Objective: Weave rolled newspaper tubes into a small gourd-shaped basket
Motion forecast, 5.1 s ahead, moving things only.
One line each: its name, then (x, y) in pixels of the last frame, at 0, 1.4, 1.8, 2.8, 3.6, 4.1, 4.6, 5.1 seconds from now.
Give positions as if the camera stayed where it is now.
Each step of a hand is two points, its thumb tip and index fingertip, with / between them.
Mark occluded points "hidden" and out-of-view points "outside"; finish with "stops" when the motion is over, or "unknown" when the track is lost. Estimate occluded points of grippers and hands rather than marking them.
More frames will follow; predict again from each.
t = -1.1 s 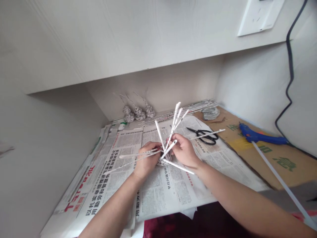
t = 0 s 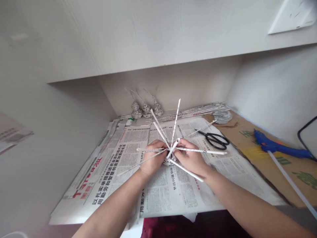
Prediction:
left hand: (166, 150)/(170, 151) (165, 147)/(166, 146) (165, 148)/(167, 147) (163, 148)/(166, 148) (163, 150)/(169, 148) (167, 152)/(169, 150) (166, 149)/(168, 148) (166, 149)/(170, 146)
right hand: (173, 149)/(172, 147) (172, 149)/(173, 149) (170, 148)/(170, 146) (171, 149)/(172, 149) (170, 153)/(172, 154) (172, 152)/(167, 152) (172, 149)/(172, 148) (176, 140)/(177, 141)

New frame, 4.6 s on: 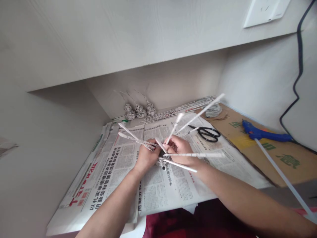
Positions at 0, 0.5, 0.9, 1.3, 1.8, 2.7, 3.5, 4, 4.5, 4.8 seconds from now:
left hand: (161, 147)/(162, 146) (160, 147)/(164, 143) (162, 148)/(167, 146) (165, 151)/(172, 152) (165, 150)/(166, 148) (161, 147)/(163, 148) (162, 147)/(163, 150) (160, 148)/(162, 151) (160, 147)/(163, 148) (161, 146)/(165, 146)
right hand: (165, 146)/(165, 146) (168, 137)/(170, 138) (168, 142)/(170, 143) (167, 139)/(172, 140) (168, 140)/(167, 138) (169, 137)/(169, 137) (165, 143)/(162, 142) (167, 144)/(170, 145) (166, 145)/(166, 146) (167, 145)/(166, 145)

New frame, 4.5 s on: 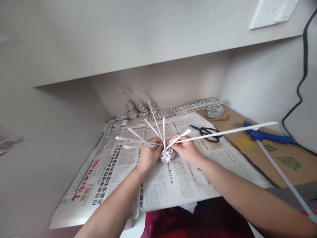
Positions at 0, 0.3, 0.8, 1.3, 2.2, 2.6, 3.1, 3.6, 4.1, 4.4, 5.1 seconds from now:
right hand: (168, 143)/(168, 145) (169, 143)/(168, 144) (168, 145)/(170, 145) (169, 145)/(163, 142) (172, 136)/(174, 136) (172, 145)/(168, 142) (169, 147)/(168, 142) (169, 149)/(168, 149) (170, 147)/(167, 147) (169, 148)/(167, 148) (167, 149)/(165, 149)

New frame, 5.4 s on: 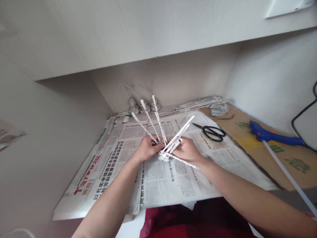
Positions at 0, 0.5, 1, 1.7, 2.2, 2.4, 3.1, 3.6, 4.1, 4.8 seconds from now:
left hand: (166, 145)/(165, 144) (164, 142)/(165, 142) (166, 143)/(168, 142) (161, 144)/(165, 143) (164, 144)/(168, 144) (164, 145)/(168, 145) (160, 143)/(163, 143) (162, 142)/(163, 138) (164, 143)/(167, 137) (165, 141)/(166, 138)
right hand: (168, 149)/(167, 146) (168, 150)/(167, 147) (170, 146)/(168, 144) (168, 144)/(169, 145) (171, 143)/(168, 141) (170, 142)/(170, 141) (172, 143)/(176, 143) (169, 144)/(167, 140) (169, 142)/(168, 141) (173, 136)/(174, 134)

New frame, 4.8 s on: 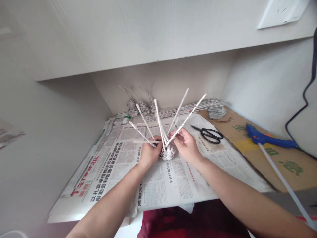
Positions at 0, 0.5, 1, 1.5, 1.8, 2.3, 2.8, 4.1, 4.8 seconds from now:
woven newspaper basket with protruding tubes: (167, 152) (169, 155) (170, 157) (171, 160) (170, 159) (170, 160) (165, 150) (171, 148) (172, 150)
left hand: (163, 142)/(165, 140) (165, 146)/(169, 146) (171, 151)/(176, 152) (172, 153)/(175, 156) (169, 149)/(169, 147) (171, 150)/(173, 150) (161, 142)/(164, 141) (172, 152)/(171, 147) (170, 150)/(173, 148)
right hand: (172, 137)/(173, 135) (170, 139)/(172, 140) (174, 143)/(172, 141) (173, 145)/(173, 144) (172, 145)/(170, 144) (174, 144)/(169, 141) (171, 142)/(169, 140) (175, 139)/(177, 139) (172, 141)/(175, 138)

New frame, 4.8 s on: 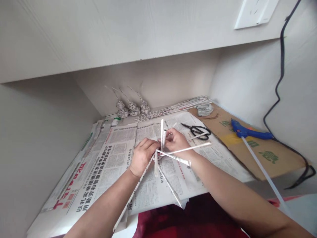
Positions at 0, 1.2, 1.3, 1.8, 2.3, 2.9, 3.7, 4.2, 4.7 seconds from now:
woven newspaper basket with protruding tubes: (161, 150) (159, 155) (159, 154) (159, 155) (159, 154) (158, 158) stops
left hand: (160, 150)/(162, 147) (155, 145)/(158, 142) (155, 145)/(158, 144) (155, 145)/(157, 143) (155, 146)/(159, 148) (158, 149)/(161, 152) (155, 147)/(154, 144) (155, 147)/(157, 142) (152, 154)/(156, 138)
right hand: (162, 141)/(165, 137) (163, 144)/(160, 144) (162, 143)/(160, 143) (162, 142)/(161, 143) (163, 143)/(161, 143) (163, 144)/(161, 145) (165, 148)/(161, 145) (162, 150)/(159, 145) (162, 149)/(160, 145)

